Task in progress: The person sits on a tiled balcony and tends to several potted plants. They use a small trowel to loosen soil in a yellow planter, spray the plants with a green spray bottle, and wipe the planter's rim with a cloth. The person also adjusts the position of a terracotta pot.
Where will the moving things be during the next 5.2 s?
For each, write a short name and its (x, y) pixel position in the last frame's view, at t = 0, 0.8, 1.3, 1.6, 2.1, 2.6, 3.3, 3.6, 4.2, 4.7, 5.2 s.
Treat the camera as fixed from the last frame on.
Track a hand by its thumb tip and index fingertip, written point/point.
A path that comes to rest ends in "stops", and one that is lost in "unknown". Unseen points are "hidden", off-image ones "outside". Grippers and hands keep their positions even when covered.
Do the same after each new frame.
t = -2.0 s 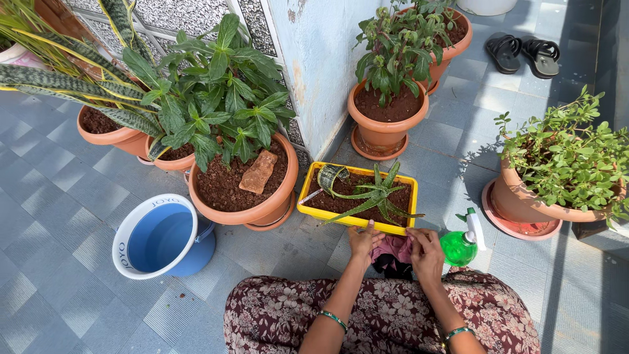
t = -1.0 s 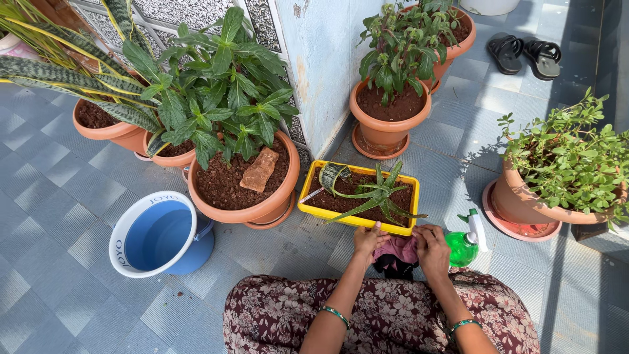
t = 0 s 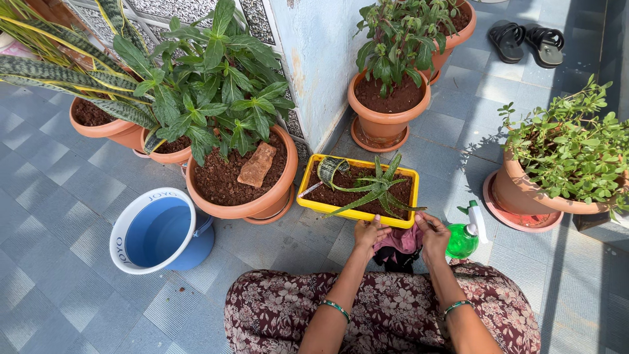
yellow rectangular planter with aloe: (359, 192) (365, 192) (363, 191) (363, 190) (363, 188) (363, 189) (372, 191) (369, 181) stops
pink and black cloth: (398, 248) (406, 245) (401, 246) (401, 245) (402, 245) (402, 246) (406, 255) (395, 252) (407, 237) (406, 240) (410, 220)
left hand: (378, 216)/(376, 221) (363, 210)/(339, 214) (363, 211)/(336, 217) (363, 210)/(335, 217) (363, 210)/(335, 219) (362, 210)/(336, 219) (356, 205)/(336, 200) (339, 173)/(333, 165) (336, 176)/(335, 172) stops
right hand: (418, 217)/(420, 213) (426, 176)/(425, 172) (423, 191)/(423, 187) (425, 210)/(425, 203) (426, 205)/(423, 197) (426, 202)/(423, 197) (437, 196)/(431, 197) (410, 219)/(413, 215) (394, 159)/(395, 156) (396, 163)/(397, 161) (391, 145)/(391, 146)

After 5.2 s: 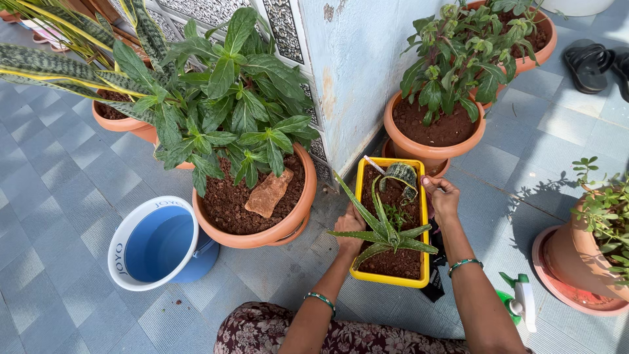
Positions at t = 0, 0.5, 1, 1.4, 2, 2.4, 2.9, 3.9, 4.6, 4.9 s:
yellow rectangular planter with aloe: (392, 221) (397, 221) (393, 225) (393, 223) (390, 222) (390, 234) (386, 221) (392, 216) (388, 231) (388, 231)
pink and black cloth: (434, 270) (448, 269) (444, 268) (448, 265) (445, 266) (410, 316) (339, 276) (341, 256) (377, 315) (381, 313)
left hand: (355, 207)/(352, 202) (345, 221)/(348, 224) (372, 270)/(368, 270) (394, 270)/(400, 273) (389, 270)/(391, 273) (347, 285)/(351, 280) (363, 253)/(355, 236) (359, 233)/(356, 228) (403, 295)/(403, 284) (359, 262)/(346, 260)
right hand: (425, 179)/(424, 179) (433, 279)/(433, 275) (423, 279)/(425, 280) (433, 277)/(437, 282) (423, 279)/(428, 284) (339, 281)/(343, 276) (430, 250)/(443, 244) (431, 240)/(440, 236) (414, 296)/(416, 286) (405, 301)/(399, 287)

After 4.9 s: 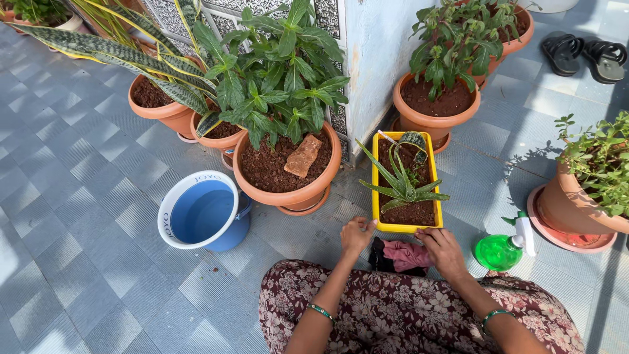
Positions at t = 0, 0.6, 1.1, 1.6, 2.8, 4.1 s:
yellow rectangular planter with aloe: (406, 182) (405, 177) (404, 179) (404, 178) (405, 179) (392, 179)
pink and black cloth: (401, 257) (400, 252) (399, 254) (395, 251) (388, 251) (412, 231)
left hand: (376, 220)/(364, 221) (383, 216)/(374, 219) (384, 218)/(375, 220) (383, 216)/(374, 220) (383, 217)/(375, 220) (346, 199)/(344, 202)
right hand: (421, 244)/(415, 232) (420, 243)/(411, 229) (432, 246)/(420, 230) (419, 247)/(408, 229) (403, 243)/(397, 229) (429, 162)/(433, 161)

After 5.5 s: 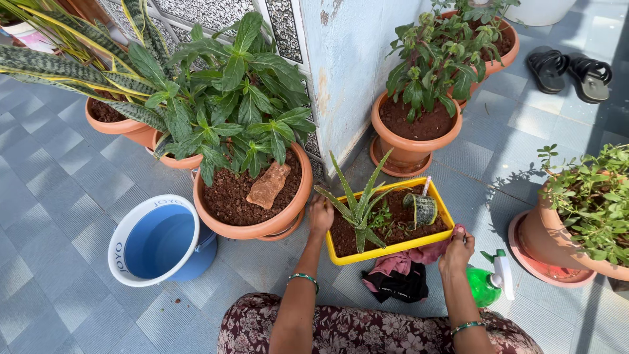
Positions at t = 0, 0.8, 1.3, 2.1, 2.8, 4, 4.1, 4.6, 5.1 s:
yellow rectangular planter with aloe: (387, 220) (384, 221) (393, 196) (388, 179) (388, 179) (388, 179) (388, 179) (388, 179) (392, 185)
pink and black cloth: (401, 273) (415, 278) (409, 274) (417, 270) (570, 276) (622, 349) stops
green spray bottle: (486, 284) (486, 284) (486, 284) (486, 284) (486, 284) (563, 325) (570, 326) (572, 315) (572, 315)
terracotta pot with bushy small-leaved plant and saucer: (580, 228) (580, 228) (580, 228) (580, 228) (580, 228) (607, 225) (609, 223) (597, 221) (597, 221)
left hand: (327, 198)/(326, 194) (325, 209)/(320, 206) (339, 173)/(335, 173) (352, 205)/(336, 202) (445, 242)/(440, 242) (557, 223)/(562, 222) (562, 223)/(566, 221) (456, 216)/(444, 212) (334, 175)/(331, 174)
right hand: (463, 223)/(462, 225) (445, 203)/(443, 205) (459, 221)/(455, 223) (397, 263)/(398, 256) outside (587, 316)/(613, 307) (581, 302)/(624, 296) (474, 216)/(475, 210) (441, 212)/(435, 211)

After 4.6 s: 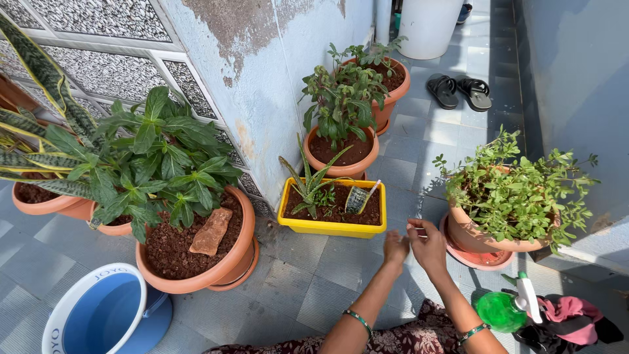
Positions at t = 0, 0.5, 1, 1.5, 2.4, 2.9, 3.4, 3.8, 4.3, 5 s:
yellow rectangular planter with aloe: (332, 206) (340, 211) (391, 219) (418, 164) (422, 158) stops
terracotta pot with bushy small-leaved plant and saucer: (503, 209) (503, 209) (503, 209) (503, 209) (469, 227) (360, 230) (328, 227) (334, 224) (337, 226) (326, 227)
small trowel with pink-white handle: (372, 191) (372, 191) (372, 191) (372, 191) (372, 191) (372, 191) (372, 191) (439, 120) (437, 116) (433, 109)
left hand: (401, 229)/(391, 227) (286, 212)/(284, 211) (362, 259)/(356, 256) (412, 203)/(402, 197) (419, 224)/(425, 231) (318, 239)/(324, 240) (286, 237)/(283, 237) (293, 239)/(280, 221) (292, 246)/(281, 227) (291, 242)/(278, 230)
right hand: (410, 227)/(411, 221) (388, 228)/(384, 228) (424, 226)/(432, 226) (429, 195)/(430, 190) (514, 255)/(522, 251) (402, 249)/(408, 237) (405, 217)/(402, 209) (451, 124)/(449, 120) (422, 120)/(423, 119) (437, 106)/(439, 100)

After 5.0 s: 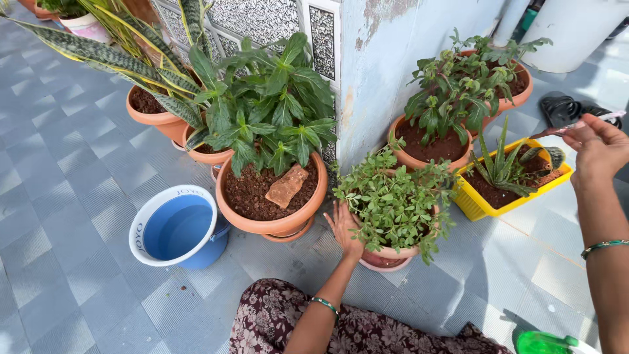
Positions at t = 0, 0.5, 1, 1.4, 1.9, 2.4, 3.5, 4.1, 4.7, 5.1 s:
terracotta pot with bushy small-leaved plant and saucer: (393, 213) (422, 204) (402, 216) stops
small trowel with pink-white handle: (575, 126) (539, 171) (516, 219) (472, 229) (444, 212) (435, 219) (449, 200) (447, 206) (455, 200) (454, 197)
left hand: (353, 215)/(345, 199) (407, 258)/(408, 244) (428, 272)/(433, 245) (406, 215)/(414, 192) (406, 209)/(408, 188) (407, 209)/(404, 185) stops
right hand: (577, 126)/(583, 118) (543, 169)/(564, 160) (529, 217)/(528, 211) (471, 227)/(472, 224) (433, 216)/(436, 212) (434, 223)/(437, 215) (445, 200)/(447, 193) (441, 206)/(447, 199) (450, 206)/(456, 199) (449, 197)/(454, 189)

